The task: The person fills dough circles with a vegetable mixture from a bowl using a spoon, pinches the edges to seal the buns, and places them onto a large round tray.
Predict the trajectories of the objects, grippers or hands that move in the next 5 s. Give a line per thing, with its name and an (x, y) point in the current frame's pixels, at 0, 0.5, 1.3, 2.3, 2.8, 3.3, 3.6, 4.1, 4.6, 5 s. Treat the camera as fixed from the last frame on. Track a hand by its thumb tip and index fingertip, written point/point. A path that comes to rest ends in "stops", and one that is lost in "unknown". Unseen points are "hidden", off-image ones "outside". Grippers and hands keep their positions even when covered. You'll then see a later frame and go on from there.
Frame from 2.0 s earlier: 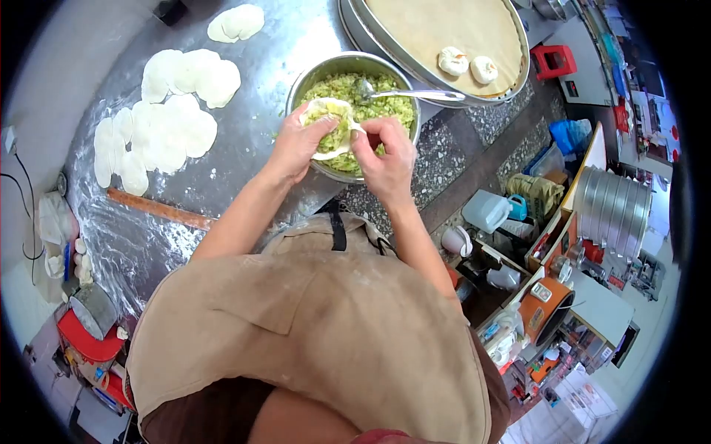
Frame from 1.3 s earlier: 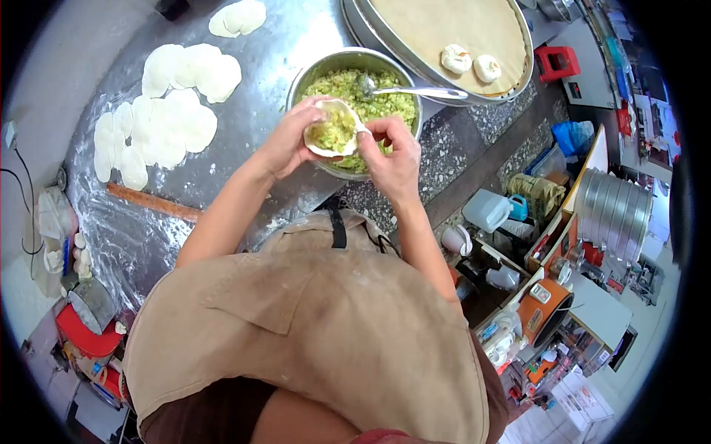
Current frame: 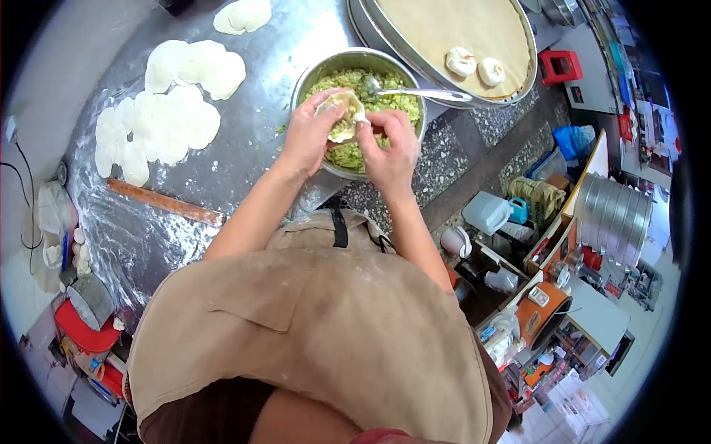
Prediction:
stuffed dough bun: (341, 117) (343, 120) (346, 124) (350, 135) (347, 145) (348, 143) (345, 147) (335, 150) (334, 167) (321, 176)
left hand: (343, 104)/(345, 90) (340, 112)/(349, 98) (326, 116)/(354, 99) (343, 129)/(360, 108) (339, 134)/(359, 120) (344, 110)/(365, 123) (348, 111)/(362, 133) (313, 103)/(356, 126) (342, 108)/(366, 148) (352, 108)/(369, 146)
right hand: (361, 128)/(369, 116) (365, 135)/(370, 125) (366, 139)/(373, 133) (367, 145)/(372, 139) (361, 148)/(363, 138) (365, 149)/(369, 136) (361, 154)/(365, 147) (359, 153)/(364, 143) (356, 173)/(357, 161) (346, 182)/(338, 173)

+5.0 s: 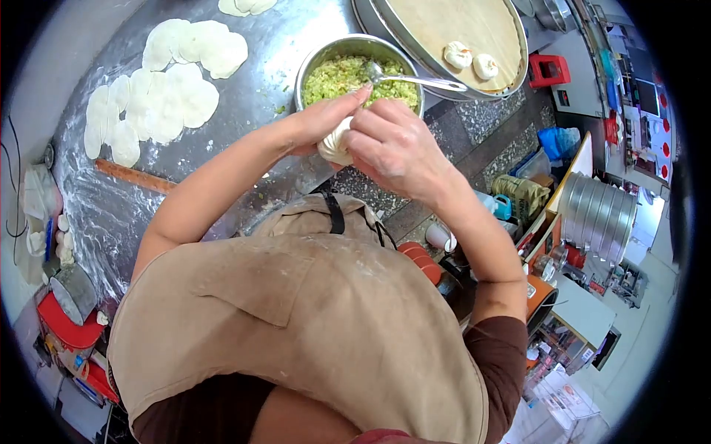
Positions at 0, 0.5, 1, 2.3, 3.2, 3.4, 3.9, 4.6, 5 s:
stuffed dough bun: (337, 142) (349, 101) (337, 141) (301, 107) (346, 63) (427, 20) stops
dough circle / bun wrapper: (227, 54) (227, 54) (227, 54) (227, 54) (227, 54) (227, 54) (225, 56) (238, 54) (259, 91)
flat metal filling spoon: (370, 128) (370, 128) (370, 128) (370, 128) (370, 128) (370, 128) (370, 128) (359, 93) (343, 122)
left hand: (364, 83)/(376, 123) (307, 63)/(362, 84) (299, 95)/(350, 116) (265, 79)/(307, 84) (261, 43)/(265, 38) (220, 56)/(202, 43) (214, 61)/(196, 59) (201, 63)/(232, 30) (231, 81)/(258, 62)
right hand: (359, 150)/(355, 139) (354, 124)/(365, 120) (344, 153)/(354, 147) (335, 100)/(339, 98) (341, 73)/(354, 41) (419, 23)/(438, 11) (437, 51)/(472, 41) (365, 107)/(366, 97) (346, 124)/(346, 114)

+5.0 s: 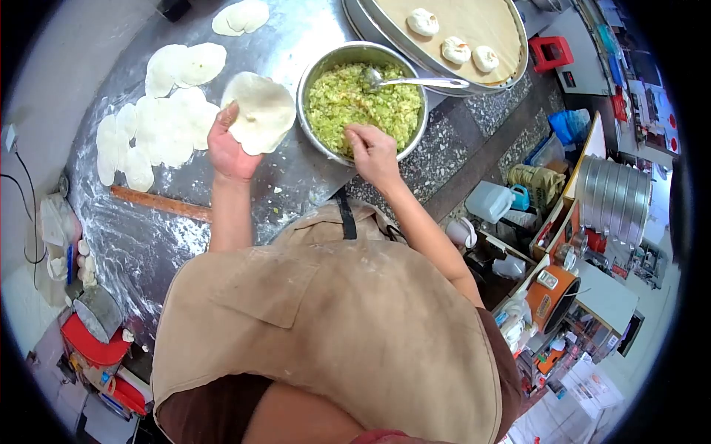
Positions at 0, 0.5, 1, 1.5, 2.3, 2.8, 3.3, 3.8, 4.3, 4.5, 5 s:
dough circle / bun wrapper: (259, 112) (314, 122) (291, 112) (281, 119) (331, 107) (285, 120) (330, 116) (320, 116) (337, 131) stops
flat metal filling spoon: (347, 132) (401, 124) (363, 136) (378, 127) (348, 106) (360, 123) (360, 106) (375, 127) hidden hidden hidden
left hand: (231, 106)/(255, 83) (283, 100)/(309, 93) (253, 94)/(283, 84) (243, 98)/(270, 89) (293, 82)/(326, 77) (245, 100)/(276, 91) (292, 87)/(329, 81) (287, 87)/(321, 84) (339, 123)/(342, 105) (346, 125)/(349, 105) (346, 131)/(353, 114)
right hand: (350, 134)/(349, 124) (403, 118)/(392, 116) (369, 152)/(370, 141) (378, 121)/(370, 120) (364, 147)/(365, 127) (367, 122)/(362, 118) (373, 147)/(377, 127) (380, 151)/(392, 127) (370, 120)/(368, 121) stops

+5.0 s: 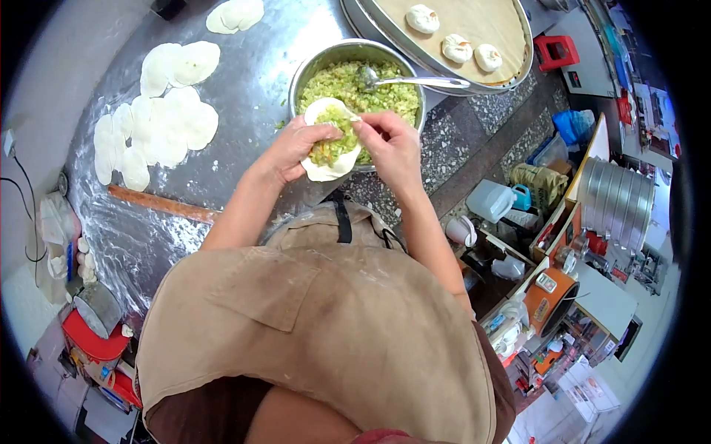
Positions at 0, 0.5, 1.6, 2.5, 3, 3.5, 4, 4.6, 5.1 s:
dough circle / bun wrapper: (330, 139) (334, 131) (337, 111) (336, 127) (339, 127) (349, 94) (356, 96) (346, 110) (346, 112)
left hand: (337, 135)/(345, 116) (338, 110)/(349, 107) (314, 84)/(344, 83) (342, 128)/(353, 119) (339, 119)/(349, 111) (338, 76)/(348, 80) (349, 97)/(354, 79) (345, 102)/(353, 92) (340, 102)/(351, 91)
right hand: (359, 126)/(363, 122) (364, 121)/(368, 120) (371, 113)/(372, 113) (361, 131)/(366, 125) (362, 132)/(368, 127) (369, 98)/(371, 99) (373, 105)/(376, 103) (361, 117)/(369, 109) (363, 119)/(367, 115)

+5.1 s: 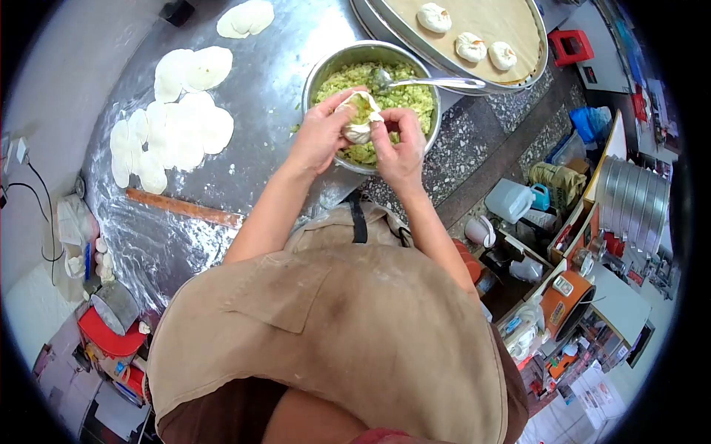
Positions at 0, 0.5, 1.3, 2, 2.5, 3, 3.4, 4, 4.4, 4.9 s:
dough circle / bun wrapper: (359, 117) (357, 120) (361, 123) (356, 128) (390, 122) (366, 133) (358, 142) (350, 145) (353, 157) (340, 170)
left hand: (352, 106)/(364, 94) (358, 112)/(366, 96) (337, 100)/(367, 98) (352, 121)/(363, 104) (355, 93)/(360, 101) (359, 102)/(381, 112) (361, 112)/(373, 122) (334, 99)/(369, 120) (361, 115)/(378, 134) (373, 130)/(380, 155)
right hand: (376, 124)/(381, 119) (376, 132)/(381, 125) (376, 135)/(383, 127) (371, 140)/(377, 132) (409, 125)/(407, 115) (382, 143)/(390, 134) (371, 153)/(372, 144) (370, 150)/(377, 139) (370, 165)/(372, 156) (360, 171)/(347, 160)

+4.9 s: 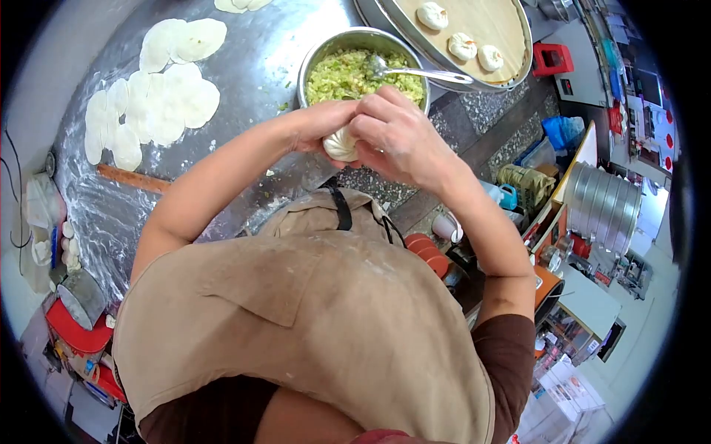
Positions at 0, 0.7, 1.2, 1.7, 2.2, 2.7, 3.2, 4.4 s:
dough circle / bun wrapper: (341, 142) (330, 116) (313, 146) (291, 163) (268, 181) (265, 185) (315, 149) (351, 91)
flat metal filling spoon: hidden hidden (350, 99) (362, 106) (410, 127) (402, 136) (402, 120) hidden
left hand: (376, 107)/(378, 133) (304, 83)/(341, 99) (292, 110)/(323, 123) unknown
right hand: (363, 144)/(355, 130) (330, 130)/(340, 125) (333, 148)/(339, 136) (382, 144)/(384, 129) (412, 109)/(418, 112) (415, 107)/(421, 116) (405, 125)/(412, 127) (367, 102)/(371, 90)

